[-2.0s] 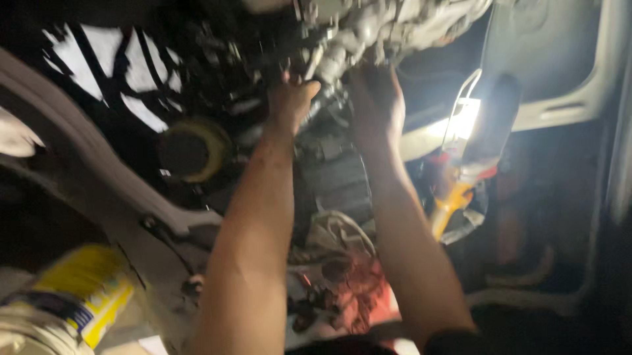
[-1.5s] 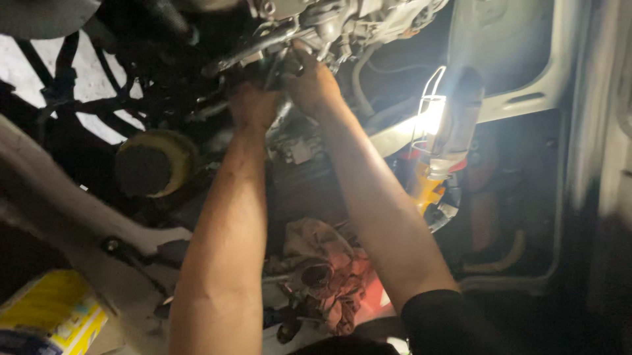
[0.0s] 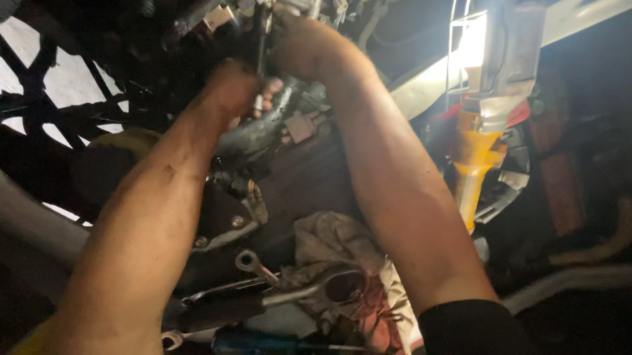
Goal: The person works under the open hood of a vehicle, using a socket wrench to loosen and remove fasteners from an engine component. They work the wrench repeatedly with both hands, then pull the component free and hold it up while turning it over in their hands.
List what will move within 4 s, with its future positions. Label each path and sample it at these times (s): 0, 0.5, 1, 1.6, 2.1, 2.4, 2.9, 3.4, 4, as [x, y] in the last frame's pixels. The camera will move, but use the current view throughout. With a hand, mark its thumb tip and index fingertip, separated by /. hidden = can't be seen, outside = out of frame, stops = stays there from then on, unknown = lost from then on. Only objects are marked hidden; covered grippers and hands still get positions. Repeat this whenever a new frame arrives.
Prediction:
metal socket with extension bar: [262, 57] [275, 50] [273, 52] [276, 53] [277, 55] [276, 52] [277, 57] [277, 52] [282, 47]
left hand: [275, 81]/[269, 91] [285, 84]/[282, 90] [279, 76]/[274, 81] [286, 71]/[287, 82] [284, 75]/[285, 83] [279, 73]/[282, 79] [280, 71]/[283, 80] [284, 75]/[282, 84] [286, 67]/[285, 78]
right hand: [286, 64]/[286, 63] [289, 54]/[291, 3] [293, 58]/outside [291, 57]/outside [289, 59]/outside [294, 62]/[293, 2] [293, 61]/[290, 0] [290, 60]/outside [300, 59]/outside

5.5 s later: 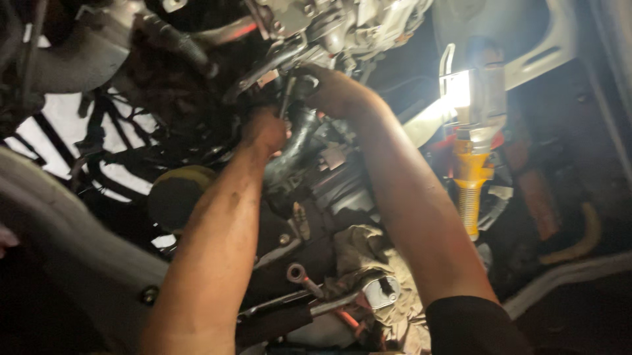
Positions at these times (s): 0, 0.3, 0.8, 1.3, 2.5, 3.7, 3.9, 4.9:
metal socket with extension bar: [285, 104] [290, 101] [311, 101] [312, 103] [312, 108] [310, 104] [308, 104] [304, 107]
left hand: [289, 124]/[282, 126] [289, 129]/[283, 125] [307, 127]/[304, 115] [313, 128]/[309, 122] [320, 119]/[307, 133] [314, 134]/[304, 131] [313, 129]/[306, 130] [308, 128]/[306, 130]
right hand: [309, 104]/[296, 70] [304, 101]/[294, 80] [319, 73]/[327, 75] unknown

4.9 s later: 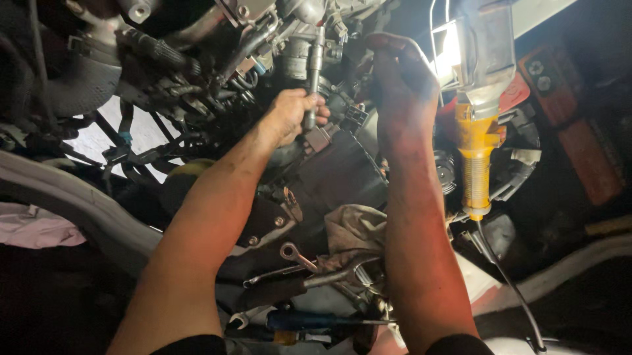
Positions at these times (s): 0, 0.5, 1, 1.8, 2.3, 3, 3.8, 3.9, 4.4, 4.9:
right hand: [383, 51]/[373, 39] [383, 56]/[375, 41] [384, 54]/[375, 41] [384, 51]/[373, 42] [381, 52]/[370, 41] [385, 50]/[375, 40] [393, 53]/[383, 42] stops

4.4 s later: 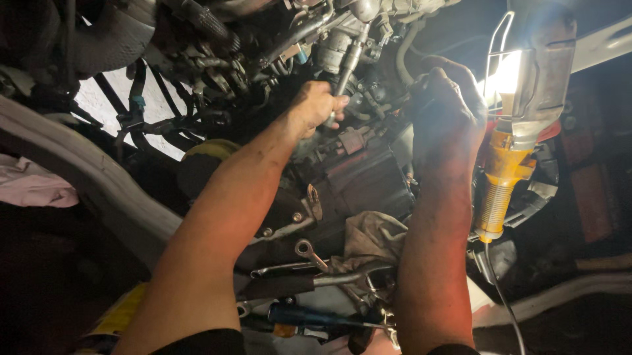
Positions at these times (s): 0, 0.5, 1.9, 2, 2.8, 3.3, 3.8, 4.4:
metal socket with extension bar: [346, 75] [348, 78] [360, 87] [358, 88] [364, 89] [374, 103] stops
left hand: [350, 99]/[346, 101] [348, 101]/[343, 100] [351, 119]/[351, 114] [345, 117]/[346, 117] [346, 115]/[350, 114] [354, 124]/[357, 120] stops
right hand: [438, 70]/[432, 58] [434, 69]/[429, 57] [365, 43]/[380, 44] [363, 43]/[381, 42] [374, 45]/[380, 49] [374, 47]/[379, 52] [373, 47]/[378, 55] [372, 47]/[374, 58]

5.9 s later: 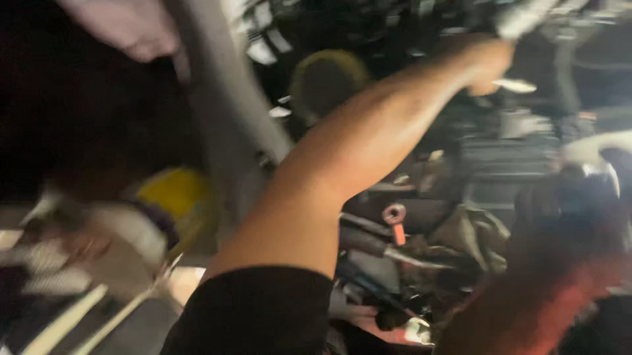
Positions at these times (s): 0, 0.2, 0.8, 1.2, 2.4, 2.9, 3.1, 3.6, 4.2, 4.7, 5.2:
metal socket with extension bar: [509, 85] [488, 103] [367, 210] [422, 232] [351, 240] [395, 230] [392, 226] [398, 218] [415, 228] [419, 108] [421, 47]
small metal bolt: hidden hidden hidden [377, 219] [245, 222] [108, 261] [106, 272] [108, 254] hidden hidden hidden
left hand: [478, 84]/[477, 76] [479, 54]/[481, 42] [360, 238]/[346, 214] [369, 257]/[366, 233] [248, 229]/[240, 219] [95, 262]/[94, 249] [88, 271]/[88, 252] [90, 251]/[100, 239] [120, 244]/[101, 214] [411, 190]/[423, 170] [415, 60]/[414, 67]
right hand: [581, 182]/[586, 170] [534, 201]/[535, 190] [447, 194]/[414, 185] [409, 197]/[366, 194] [344, 237]/[302, 181] [410, 203]/[366, 188] [414, 194]/[374, 183] [425, 188]/[389, 177] [424, 211]/[384, 179] [454, 225]/[453, 148] [442, 205]/[440, 175]

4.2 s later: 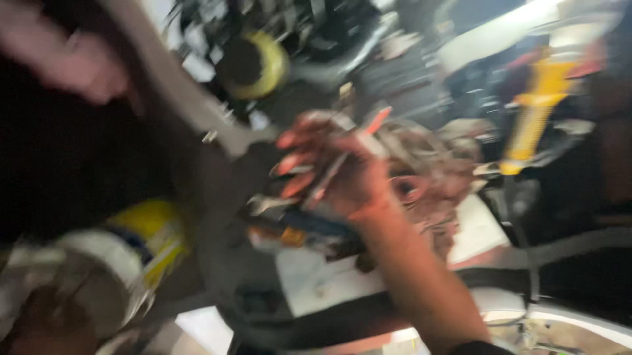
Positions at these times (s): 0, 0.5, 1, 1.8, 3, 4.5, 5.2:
metal socket with extension bar: [343, 158] [337, 89] [335, 55] [342, 53] hidden hidden hidden
left hand: [87, 278]/[64, 251] [332, 131]/[332, 108] [334, 66]/[336, 72] [348, 53]/[341, 49] [350, 56]/[329, 55] [350, 46]/[344, 46] [362, 47]/[347, 38]
right hand: [341, 137]/[304, 125] [355, 126]/[345, 80] [354, 127]/[347, 108] [353, 147]/[339, 134] [342, 149]/[330, 141] [338, 155]/[329, 145] [422, 41]/[411, 33]

